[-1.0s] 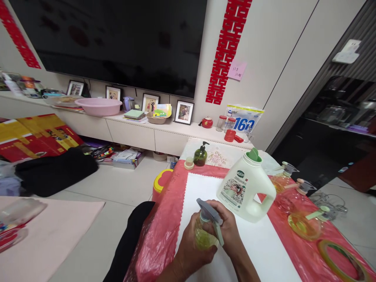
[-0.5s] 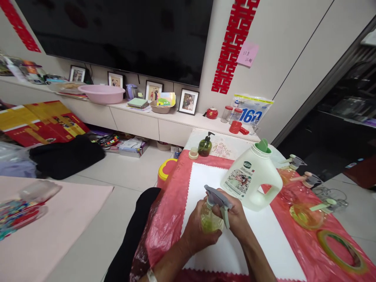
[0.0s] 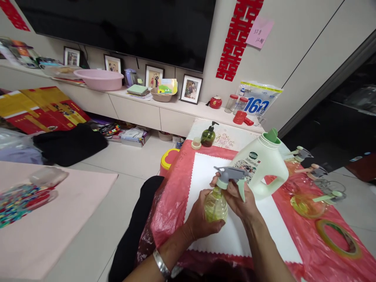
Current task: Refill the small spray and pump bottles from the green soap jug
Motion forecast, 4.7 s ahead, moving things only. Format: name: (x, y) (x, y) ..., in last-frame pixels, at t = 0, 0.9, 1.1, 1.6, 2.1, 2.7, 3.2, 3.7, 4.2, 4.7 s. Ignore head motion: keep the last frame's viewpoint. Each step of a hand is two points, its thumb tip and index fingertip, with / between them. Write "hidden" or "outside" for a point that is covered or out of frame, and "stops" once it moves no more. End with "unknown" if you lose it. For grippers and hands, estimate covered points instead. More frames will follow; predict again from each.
yellow-green translucent spray bottle body: (216, 206) (215, 207) (215, 205) (210, 201) (210, 197) (212, 197) (213, 197) stops
grey and pale green trigger spray head: (230, 176) (203, 163) stops
large pale green soap jug: (260, 168) (260, 168) (260, 168) (260, 168) (253, 167) (272, 176) (306, 223) (300, 232) (292, 224) (296, 224)
left hand: (224, 223)/(214, 195) (224, 223)/(215, 193) (223, 221)/(215, 192) (218, 210)/(208, 186) (218, 204)/(205, 183) (218, 206)/(207, 184) (218, 206)/(208, 184) stops
right hand: (228, 183)/(217, 176) (203, 165)/(207, 163) (203, 168)/(206, 164) (276, 183)/(279, 177) (268, 178)/(270, 175) (290, 187)/(296, 185) (340, 223)/(334, 215) (329, 228)/(313, 211) (322, 220)/(310, 205) (322, 215)/(311, 199)

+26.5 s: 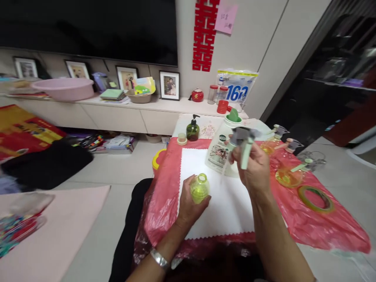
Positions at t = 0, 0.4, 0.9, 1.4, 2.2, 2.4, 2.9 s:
yellow-green translucent spray bottle body: (200, 189) (199, 188) (199, 189) (198, 189) (201, 197) stops
grey and pale green trigger spray head: (243, 138) (237, 150) (205, 172) (205, 174) (203, 178) stops
left hand: (206, 195)/(193, 177) (206, 196)/(194, 176) (207, 195)/(194, 176) (207, 195)/(194, 176) (200, 181)/(199, 173) stops
right hand: (231, 147)/(227, 146) (222, 157)/(225, 145) (203, 180)/(198, 171) (204, 181)/(199, 170) (206, 186)/(201, 175) (207, 186)/(201, 175) (205, 185)/(199, 178)

